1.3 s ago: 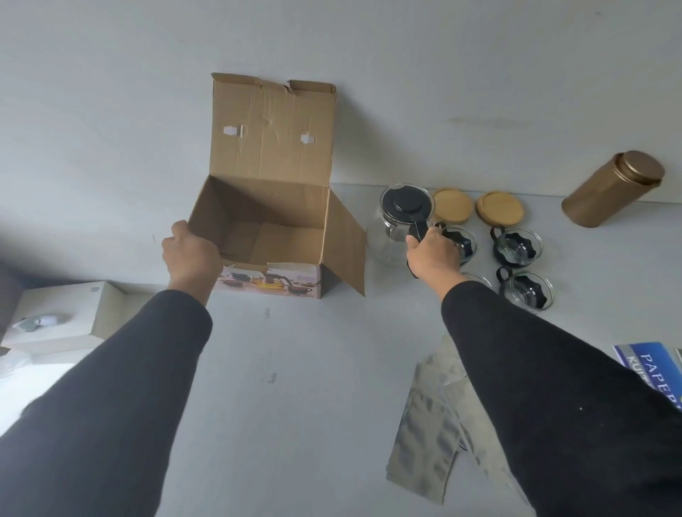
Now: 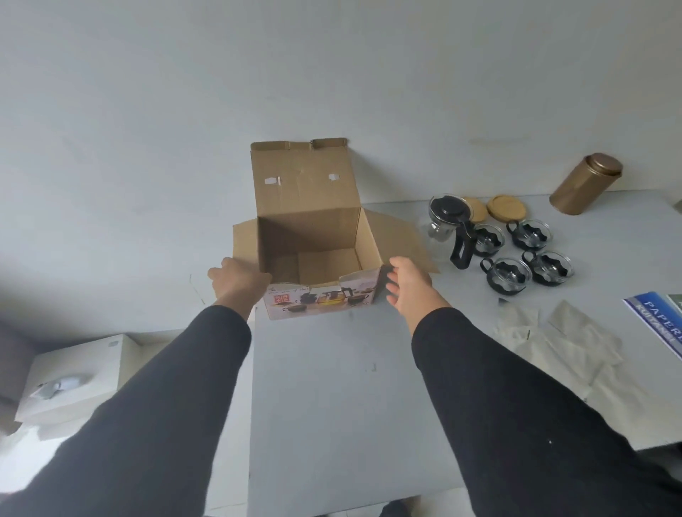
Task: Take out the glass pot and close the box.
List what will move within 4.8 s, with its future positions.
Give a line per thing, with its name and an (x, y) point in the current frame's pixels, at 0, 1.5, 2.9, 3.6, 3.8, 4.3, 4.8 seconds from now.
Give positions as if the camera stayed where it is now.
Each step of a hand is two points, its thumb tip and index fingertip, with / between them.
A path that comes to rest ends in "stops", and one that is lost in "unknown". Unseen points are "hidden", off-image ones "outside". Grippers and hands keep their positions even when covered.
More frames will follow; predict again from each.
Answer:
red cardboard box: (317, 259) (315, 250) (313, 274) (310, 268) stops
left hand: (260, 279)/(240, 274) (273, 212)/(258, 198) (276, 289)/(273, 263) (274, 279)/(273, 257) (272, 280)/(273, 257) (273, 287)/(272, 263) (274, 285)/(271, 266)
right hand: (387, 265)/(387, 271) (360, 199)/(357, 190) (363, 270)/(369, 255) (363, 259)/(367, 252) (368, 259)/(369, 256) (368, 263)/(365, 263) (341, 301)/(344, 287)

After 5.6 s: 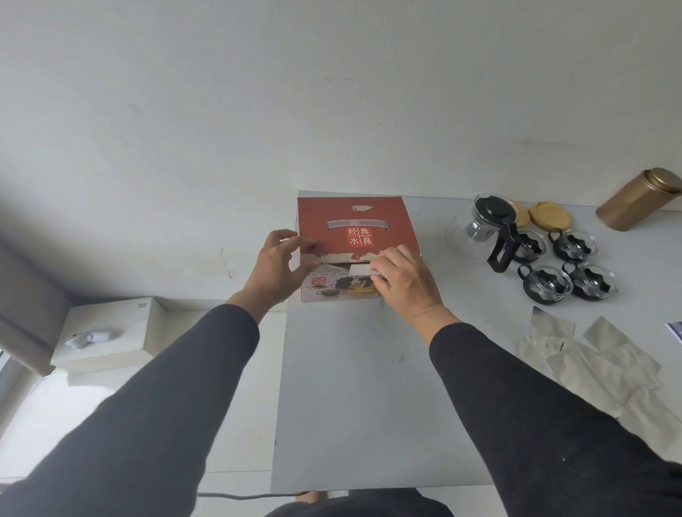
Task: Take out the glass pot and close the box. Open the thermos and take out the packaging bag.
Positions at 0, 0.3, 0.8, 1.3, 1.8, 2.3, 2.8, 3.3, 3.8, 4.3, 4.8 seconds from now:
red cardboard box: (355, 249) (354, 249) (355, 242) (361, 209) (352, 199) (351, 198) (344, 199) stops
left hand: (316, 263)/(313, 242) (316, 262)/(314, 241) (325, 250)/(308, 223) (332, 200)/(320, 186) (323, 195)/(307, 182) (323, 194)/(302, 194) (348, 199)/(313, 189) (514, 195)/(472, 175) (637, 216)/(596, 186) (668, 215)/(633, 181) (669, 214)/(625, 184)
right hand: (383, 272)/(379, 272) (376, 266)/(381, 259) (373, 250)/(408, 236) (387, 209)/(412, 194) (387, 204)/(406, 196) (388, 209)/(404, 203) (434, 219)/(456, 203) (604, 222)/(612, 210) outside outside (655, 179)/(662, 169)

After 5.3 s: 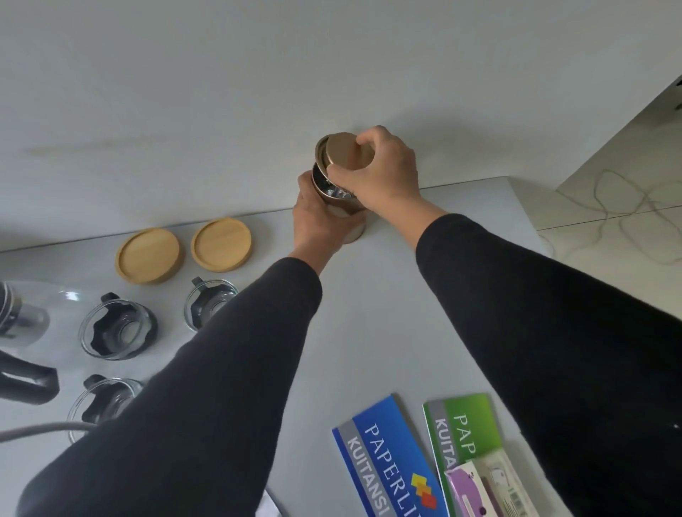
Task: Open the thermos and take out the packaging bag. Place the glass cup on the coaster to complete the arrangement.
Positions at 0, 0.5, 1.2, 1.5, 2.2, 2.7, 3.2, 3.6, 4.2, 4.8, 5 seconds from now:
bronze thermos lid: (342, 155) (372, 254) (356, 262) (346, 262) (364, 256) stops
round wooden coaster: (222, 244) (222, 244) (222, 244) (222, 244) (222, 244) (222, 244) (213, 240) (217, 240) (215, 238) (290, 315) (299, 349)
left hand: (371, 211)/(325, 178) (313, 271)/(302, 239) (305, 288)/(299, 257) (255, 297)/(250, 263) (35, 472)/(21, 441) (87, 434)/(40, 414) (84, 420)/(43, 409) (81, 419)/(39, 408) (83, 420)/(40, 409) (87, 476)/(62, 425) (119, 474)/(77, 453)
right hand: (327, 166)/(356, 139) (353, 268)/(388, 248) (332, 275)/(367, 249) (298, 280)/(333, 259) (189, 360)/(220, 325) (203, 280)/(233, 250) (184, 269)/(225, 223) (193, 264)/(232, 221) (191, 263)/(232, 222) (249, 351)/(307, 306) (261, 387)/(316, 341)

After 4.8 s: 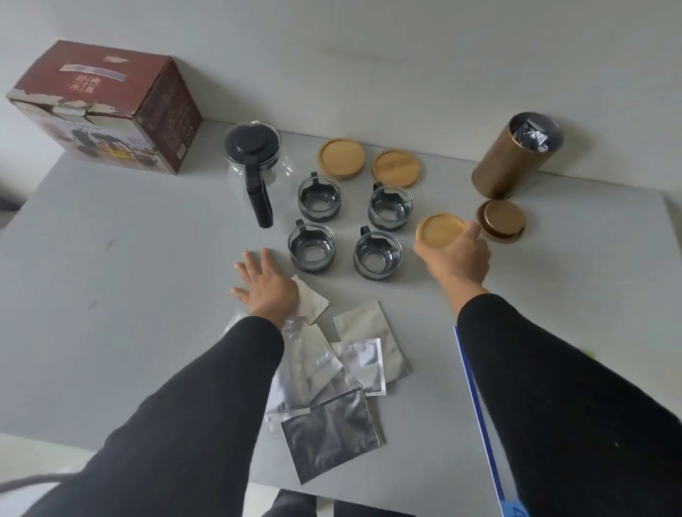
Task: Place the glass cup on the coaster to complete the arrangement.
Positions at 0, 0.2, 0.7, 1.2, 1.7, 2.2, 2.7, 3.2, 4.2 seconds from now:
round wooden coaster: (441, 233) (437, 263) (427, 266) (429, 273) (429, 273) (429, 273) (429, 273) (429, 273) (427, 234)
glass cup with black handle: (390, 207) (390, 207) (390, 207) (390, 207) (391, 206) (403, 184) (401, 159) stops
left hand: (276, 286)/(264, 250) (299, 291)/(272, 270) (340, 287)/(283, 271) stops
right hand: (415, 242)/(464, 227) (412, 273)/(460, 257) (410, 281)/(446, 252) (410, 234)/(437, 206) (375, 221)/(405, 180) (380, 201)/(413, 174) (381, 174)/(413, 151) (380, 175)/(411, 144) (408, 248)/(436, 208)

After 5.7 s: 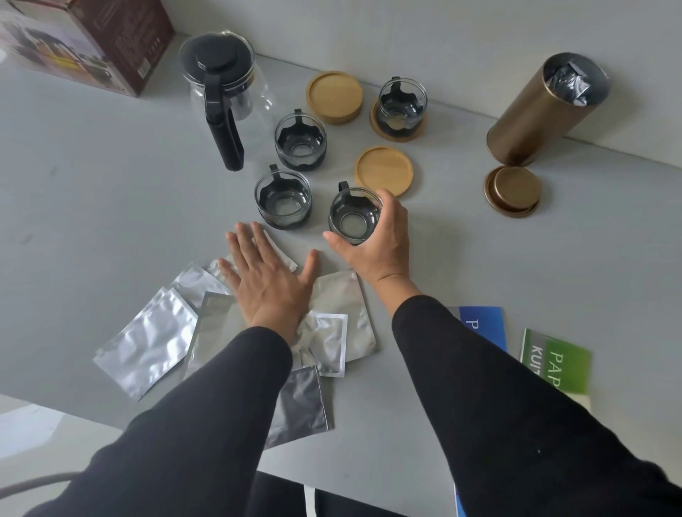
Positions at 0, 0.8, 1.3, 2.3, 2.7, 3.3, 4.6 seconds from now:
glass cup with black handle: (355, 214) (389, 160) (389, 159) (381, 155) stops
glass cup with black handle: (300, 141) (300, 141) (300, 141) (300, 141) (298, 135) (350, 178) (351, 243)
left hand: (312, 249)/(249, 223) (309, 247)/(247, 222) (310, 246)/(247, 221) (243, 208)/(203, 183) (251, 210)/(212, 184) (253, 211)/(212, 183) (266, 217)/(218, 186)
right hand: (326, 233)/(375, 192) (361, 178)/(403, 144) (362, 179)/(408, 135) (267, 146)/(318, 97) (266, 142)/(321, 103) (316, 184)/(367, 152) (294, 112)/(326, 84)

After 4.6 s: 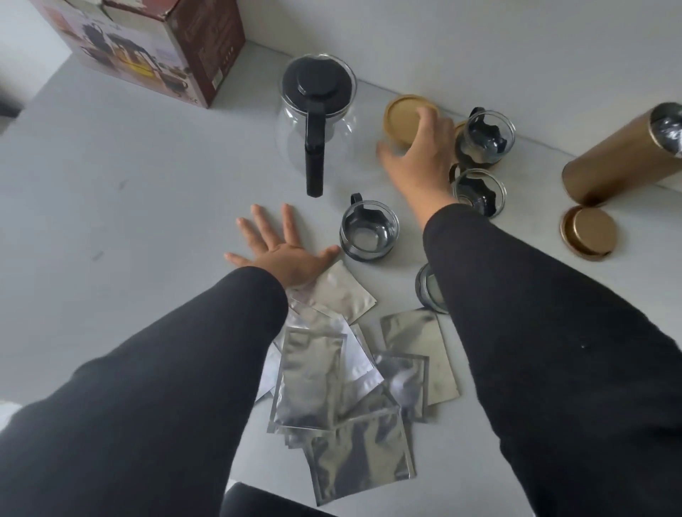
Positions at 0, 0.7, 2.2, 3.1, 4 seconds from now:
round wooden coaster: (409, 119) (404, 119) (391, 182) stops
glass cup with black handle: (435, 288) (435, 288) (435, 288) (428, 140) (414, 107)
right hand: (380, 141)/(415, 114) (379, 127)/(430, 100) (418, 274)/(491, 246) (385, 151)/(460, 118) (387, 122)/(431, 91)

